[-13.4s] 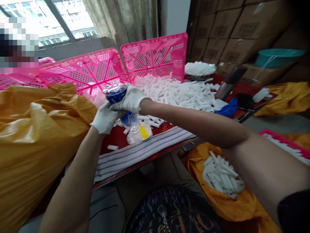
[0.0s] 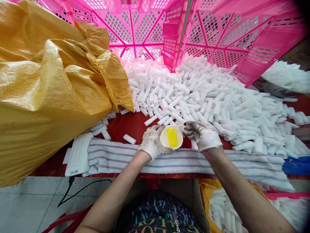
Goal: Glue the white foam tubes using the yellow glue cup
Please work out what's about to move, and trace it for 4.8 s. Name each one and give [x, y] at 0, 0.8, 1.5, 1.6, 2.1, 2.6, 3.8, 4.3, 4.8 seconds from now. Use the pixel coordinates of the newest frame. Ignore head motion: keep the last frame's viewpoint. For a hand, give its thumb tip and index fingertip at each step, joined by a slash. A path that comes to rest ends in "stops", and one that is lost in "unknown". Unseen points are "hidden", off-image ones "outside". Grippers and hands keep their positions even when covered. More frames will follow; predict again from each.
thin stirring stick: [182, 129] [182, 136] [181, 134] [181, 133] [183, 138] [181, 140] [182, 138] [185, 143] [179, 126]
right hand: [190, 122]/[188, 124] [192, 128]/[189, 130] [189, 129]/[187, 131] [189, 130]/[187, 131] [193, 138]/[189, 136] [186, 140]/[185, 139] [192, 137]/[192, 137] [194, 145]/[187, 142] [188, 126]/[187, 126]

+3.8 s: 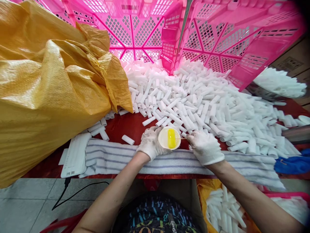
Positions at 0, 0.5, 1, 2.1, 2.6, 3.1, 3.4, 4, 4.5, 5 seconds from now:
thin stirring stick: [180, 138] [183, 144] [177, 127] [173, 131] [175, 129] stops
white foam tube: [128, 140] [128, 140] [128, 140] [128, 140] [128, 140] [131, 140] [137, 136] [143, 137] [145, 135] [172, 149]
white foam tube: hidden hidden hidden hidden hidden [195, 138] [177, 139] [177, 142] [180, 145] [192, 148]
left hand: [172, 152]/[164, 128] [172, 151]/[164, 128] [173, 151]/[164, 128] [170, 151]/[165, 128] [152, 138]/[151, 124] [134, 141]/[135, 136] [141, 138]/[140, 134] [146, 140]/[146, 135] [149, 138]/[148, 132] [176, 152]/[173, 145]
right hand: [189, 137]/[190, 137] [191, 145]/[185, 142] [186, 127]/[184, 127] [177, 124]/[176, 123] [188, 138]/[189, 136] [194, 141]/[190, 135] [182, 139]/[180, 135] [180, 145]/[180, 137] [182, 145]/[183, 143] [200, 148]/[195, 144]

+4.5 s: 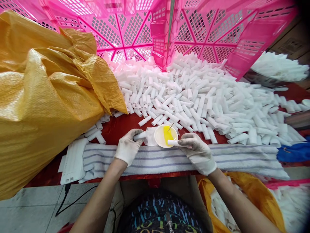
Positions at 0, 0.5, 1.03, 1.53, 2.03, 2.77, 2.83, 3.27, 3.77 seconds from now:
white foam tube: [140, 136] [167, 148] [186, 166] hidden hidden hidden hidden hidden hidden
white foam tube: [176, 143] [187, 145] [194, 168] hidden hidden hidden hidden hidden hidden
white foam tube: hidden hidden hidden hidden [136, 126] [143, 137] [143, 137] [145, 136] [162, 145]
white foam tube: hidden hidden hidden hidden [216, 132] [173, 138] [173, 138] [175, 146] [178, 142]
left hand: [144, 138]/[143, 132] [171, 151]/[168, 144] [185, 154]/[186, 167] [140, 113]/[142, 113] [142, 125]/[140, 121] [145, 140]/[145, 134] [145, 140]/[145, 134] [150, 140]/[145, 135] [169, 149]/[166, 142]
right hand: [178, 142]/[179, 140] [195, 144]/[191, 140] [197, 158]/[194, 166] unknown

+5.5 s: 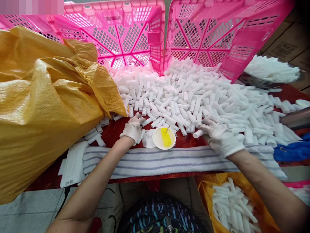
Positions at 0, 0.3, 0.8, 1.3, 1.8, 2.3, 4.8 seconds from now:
white foam tube: [199, 133] [176, 142] [171, 137] [172, 141] [177, 149] [193, 173] [251, 208]
white foam tube: hidden hidden [140, 123] [148, 138] [160, 151] [184, 172] hidden
left hand: [141, 126]/[145, 120] [151, 123]/[147, 121] [144, 124]/[141, 120] [152, 139]/[150, 136] [165, 154]/[162, 147] [184, 158]/[186, 173] unknown
right hand: [201, 132]/[198, 130] [177, 146]/[176, 140] [175, 138]/[172, 133] [174, 143]/[173, 136] [183, 145]/[180, 144] [202, 165]/[197, 171] outside/[258, 173]

